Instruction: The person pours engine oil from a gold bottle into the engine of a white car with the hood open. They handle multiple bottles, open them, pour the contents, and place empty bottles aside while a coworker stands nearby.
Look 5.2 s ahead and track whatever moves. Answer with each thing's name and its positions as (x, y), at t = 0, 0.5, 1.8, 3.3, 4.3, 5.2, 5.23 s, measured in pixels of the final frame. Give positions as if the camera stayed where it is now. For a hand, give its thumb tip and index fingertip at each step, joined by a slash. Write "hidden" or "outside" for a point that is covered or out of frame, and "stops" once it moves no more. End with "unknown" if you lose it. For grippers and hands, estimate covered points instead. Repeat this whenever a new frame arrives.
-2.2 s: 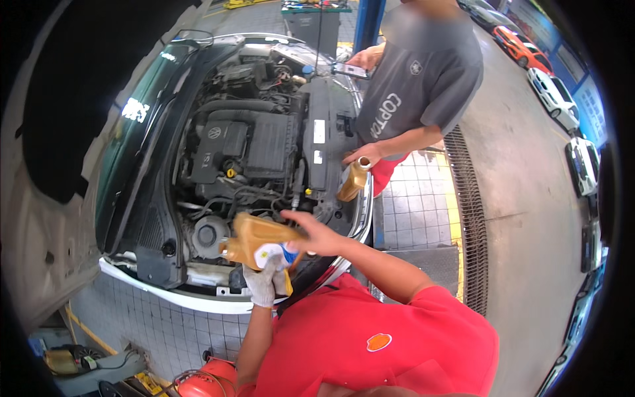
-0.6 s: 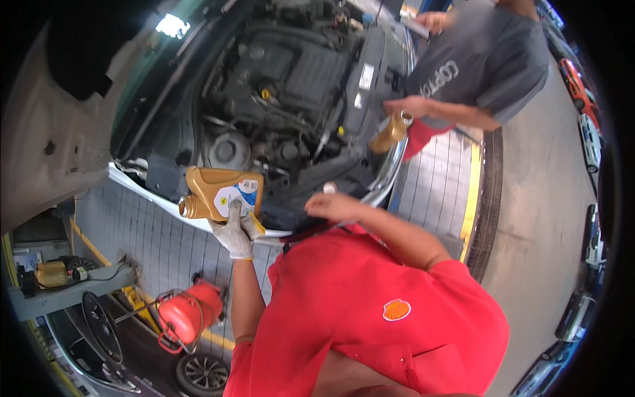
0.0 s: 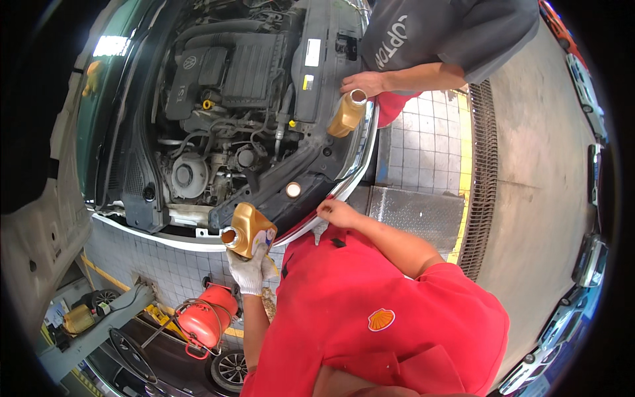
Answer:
gold oil bottle: (250, 228) (285, 226) (283, 212) (480, 208) (496, 76) outside outside
gold bottle cap: (293, 190) (293, 190) hidden (485, 209) hidden hidden hidden
loose work glove with yellow cuff: (269, 268) (294, 268) (275, 258) (479, 204) (475, 44) outside outside
left hand: (265, 245)/(236, 236) (297, 246)/(268, 232) (283, 240)/(261, 217) (493, 215)/(486, 195) (495, 70)/(491, 63) outside outside
right hand: (317, 215)/(318, 213) (340, 209)/(340, 202) (365, 194)/(355, 180) (503, 221)/(509, 207) (507, 79)/(503, 82) outside outside

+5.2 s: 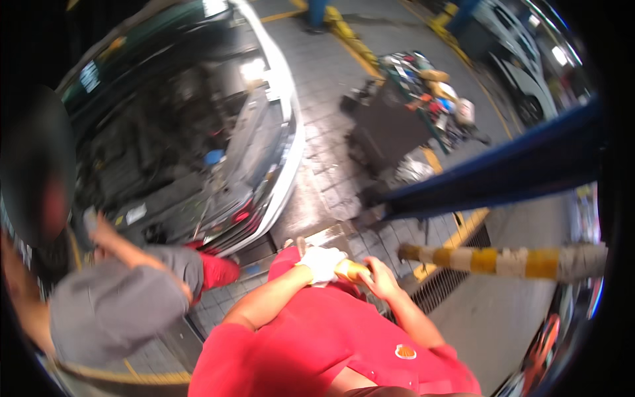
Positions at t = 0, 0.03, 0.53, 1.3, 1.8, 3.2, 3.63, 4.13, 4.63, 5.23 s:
gold oil bottle: (344, 270) (345, 265) (347, 195) (367, 143) (364, 103) hidden hidden hidden hidden hidden
gold oil bottle: (433, 75) (433, 75) (433, 75) (433, 75) (434, 84) (264, 277) (243, 378) outside outside (98, 371)
loose work glove with yellow cuff: (302, 245) (300, 241) (309, 164) (352, 146) (303, 157) hidden (299, 364) outside outside (123, 382)
left hand: (335, 278)/(341, 262) (335, 273)/(341, 256) (339, 192)/(347, 175) (359, 141)/(359, 124) (304, 143)/(292, 137) (278, 290)/(245, 312) (275, 381)/(270, 364) outside outside (114, 380)/(114, 373)
right hand: (365, 270)/(370, 262) (365, 264)/(370, 256) (365, 186)/(363, 205) (385, 146)/(390, 149) (434, 82)/(432, 90) (232, 224)/(237, 229) (224, 370)/(220, 366) outside outside/(160, 394) (88, 357)/(91, 354)

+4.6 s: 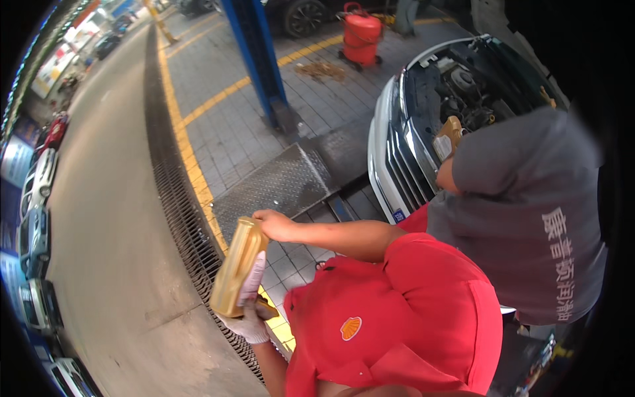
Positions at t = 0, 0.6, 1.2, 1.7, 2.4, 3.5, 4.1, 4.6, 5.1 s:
gold oil bottle: (239, 268) (241, 86) (321, 24) (413, 35) (435, 70) (442, 70) (440, 70) (437, 74) (438, 77)
gold bottle cap: hidden hidden (329, 27) (410, 48) hidden (433, 108) stops
loose work glove with yellow cuff: (265, 309) (233, 139) (285, 56) (386, 51) (409, 71) (417, 69) stops
left hand: (241, 297)/(220, 293) (228, 119)/(237, 120) (299, 43)/(318, 48) (398, 56)/(410, 59) (421, 83)/(437, 91) stops
right hand: (248, 223)/(252, 226) (269, 76)/(274, 83) (317, 23)/(328, 22) (407, 44)/(416, 46) (427, 81)/(432, 80) (432, 76)/(438, 77) (429, 79)/(434, 80) (432, 90)/(433, 93) (436, 90)/(437, 92)

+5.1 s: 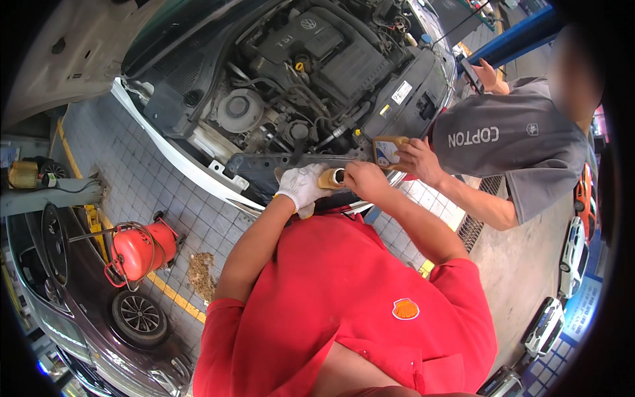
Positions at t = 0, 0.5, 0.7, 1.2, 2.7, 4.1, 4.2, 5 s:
gold oil bottle: (330, 179) (330, 179) (330, 179) (332, 178) (307, 184) (338, 173) (347, 156) (340, 77)
loose work glove with yellow cuff: (306, 209) (304, 209) (304, 210) (304, 209) (304, 223) (274, 181) (275, 175) (247, 164)
left hand: (331, 194)/(326, 168) (331, 193)/(325, 166) (331, 194)/(326, 167) (331, 193)/(324, 167) (317, 193)/(298, 173) (279, 154)/(274, 152) (281, 145)/(275, 145) (284, 151)/(278, 153)
right hand: (345, 178)/(350, 176) (345, 181)/(350, 179) (347, 177)/(349, 177) (354, 168)/(352, 173) (302, 207)/(327, 173) (326, 186)/(337, 170) (336, 173)/(347, 155) (343, 82)/(345, 72)

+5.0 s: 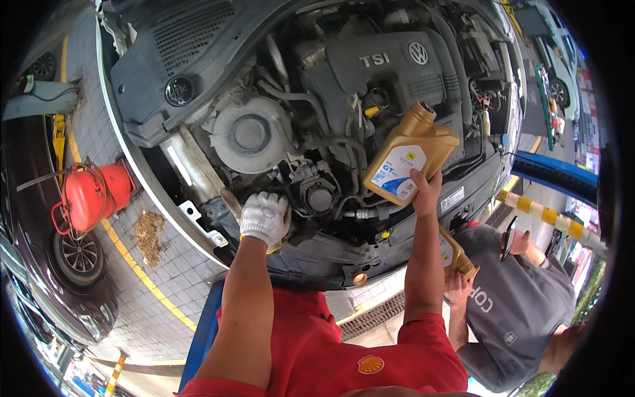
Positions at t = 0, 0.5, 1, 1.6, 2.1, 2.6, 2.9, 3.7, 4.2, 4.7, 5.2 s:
right hand: (411, 171)/(420, 153) (413, 160)/(414, 144) (412, 157)/(409, 142) (412, 160)/(410, 144) (416, 163)/(414, 148) (417, 169)/(416, 152) (417, 169)/(418, 152) (419, 171)/(420, 153) (420, 170)/(422, 154) stops

